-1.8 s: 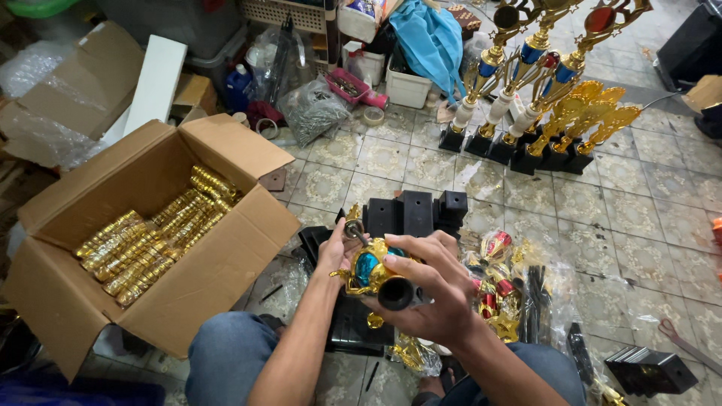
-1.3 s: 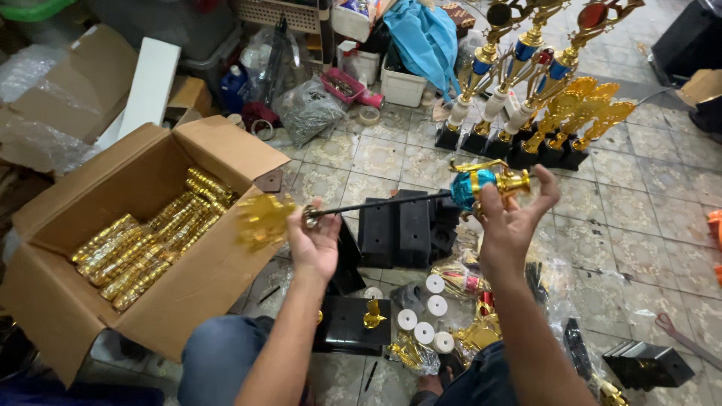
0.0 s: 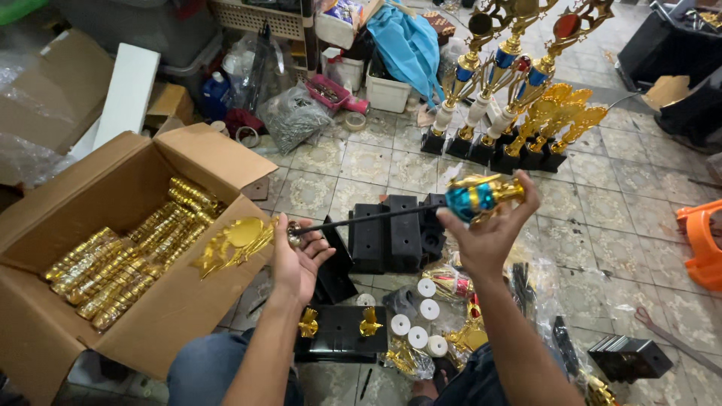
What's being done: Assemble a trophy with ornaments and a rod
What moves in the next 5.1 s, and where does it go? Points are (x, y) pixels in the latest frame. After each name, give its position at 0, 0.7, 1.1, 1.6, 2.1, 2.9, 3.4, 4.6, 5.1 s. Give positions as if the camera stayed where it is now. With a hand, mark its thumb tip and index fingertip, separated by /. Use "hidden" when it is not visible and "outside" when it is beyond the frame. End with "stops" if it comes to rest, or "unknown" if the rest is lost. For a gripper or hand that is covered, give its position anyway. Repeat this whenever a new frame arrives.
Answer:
gold star topper with black rod: (245, 235) (207, 253) (216, 259) (196, 265) (200, 270) (184, 290) (208, 279) (338, 233) (340, 232)
gold and blue handled cup ornament: (487, 195) (489, 193) (488, 195) (495, 199) (495, 197) (494, 199) (494, 194) (400, 298) (391, 302)
shiny blue dome cap: (457, 202) (461, 200) (459, 203) (469, 211) (463, 199) (468, 202) (469, 204) (369, 267) (361, 253)
left hand: (282, 223)/(308, 230) (270, 239)/(290, 243) (270, 243)/(290, 250) (262, 251)/(282, 254) (261, 252)/(280, 254) (281, 266)/(291, 261) (287, 261)/(300, 260) (349, 236)/(359, 248) (349, 238)/(350, 250)
right hand: (447, 216)/(522, 181) (467, 210)/(502, 192) (496, 208)/(496, 189) (493, 216)/(510, 188) (530, 195)/(502, 184) (515, 198)/(497, 180) (504, 203)/(514, 177) (391, 337)/(414, 296) (380, 339)/(401, 299)

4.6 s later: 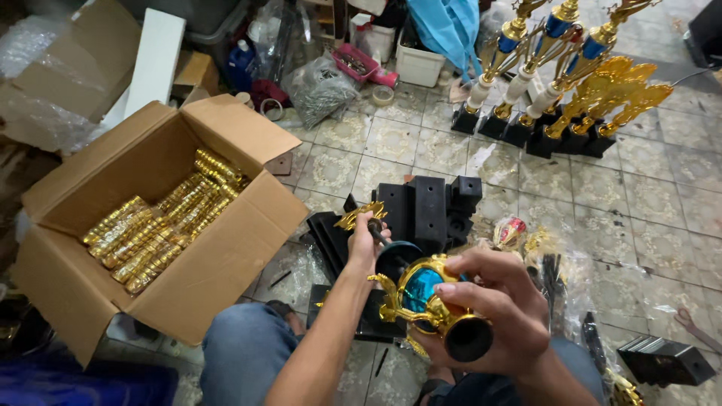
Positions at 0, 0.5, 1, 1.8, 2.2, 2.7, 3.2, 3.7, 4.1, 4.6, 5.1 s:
gold star topper with black rod: (361, 213) (363, 212) (320, 223) (210, 199) (221, 206) (300, 191) (327, 150) (374, 122) (369, 129) (373, 129) (385, 129)
gold and blue handled cup ornament: (429, 293) (419, 297) (503, 199) (496, 212) (461, 218) (436, 218) (440, 220) (440, 223) (443, 222) (439, 223) (435, 225)
shiny blue dome cap: (397, 258) (384, 235) (363, 235) (320, 220) (333, 223) (407, 222) (417, 210) (426, 213) stops
left hand: (372, 217)/(382, 230) (372, 219)/(373, 232) (339, 227)/(347, 232) (281, 202)/(289, 212) (298, 208)/(307, 217) (380, 199)/(394, 208) (426, 241)/(401, 197) (432, 238)/(425, 189) (428, 235)/(423, 194) (426, 224)/(424, 191) (409, 200)/(420, 196)
right hand: (417, 334)/(446, 293) (404, 335)/(430, 295) (483, 227)/(511, 201) (477, 227)/(496, 201) (444, 241)/(472, 204) (418, 246)/(442, 202) (431, 257)/(441, 226) (429, 248)/(427, 220) (429, 245)/(431, 212) (429, 247)/(430, 216) (440, 239)/(428, 217)

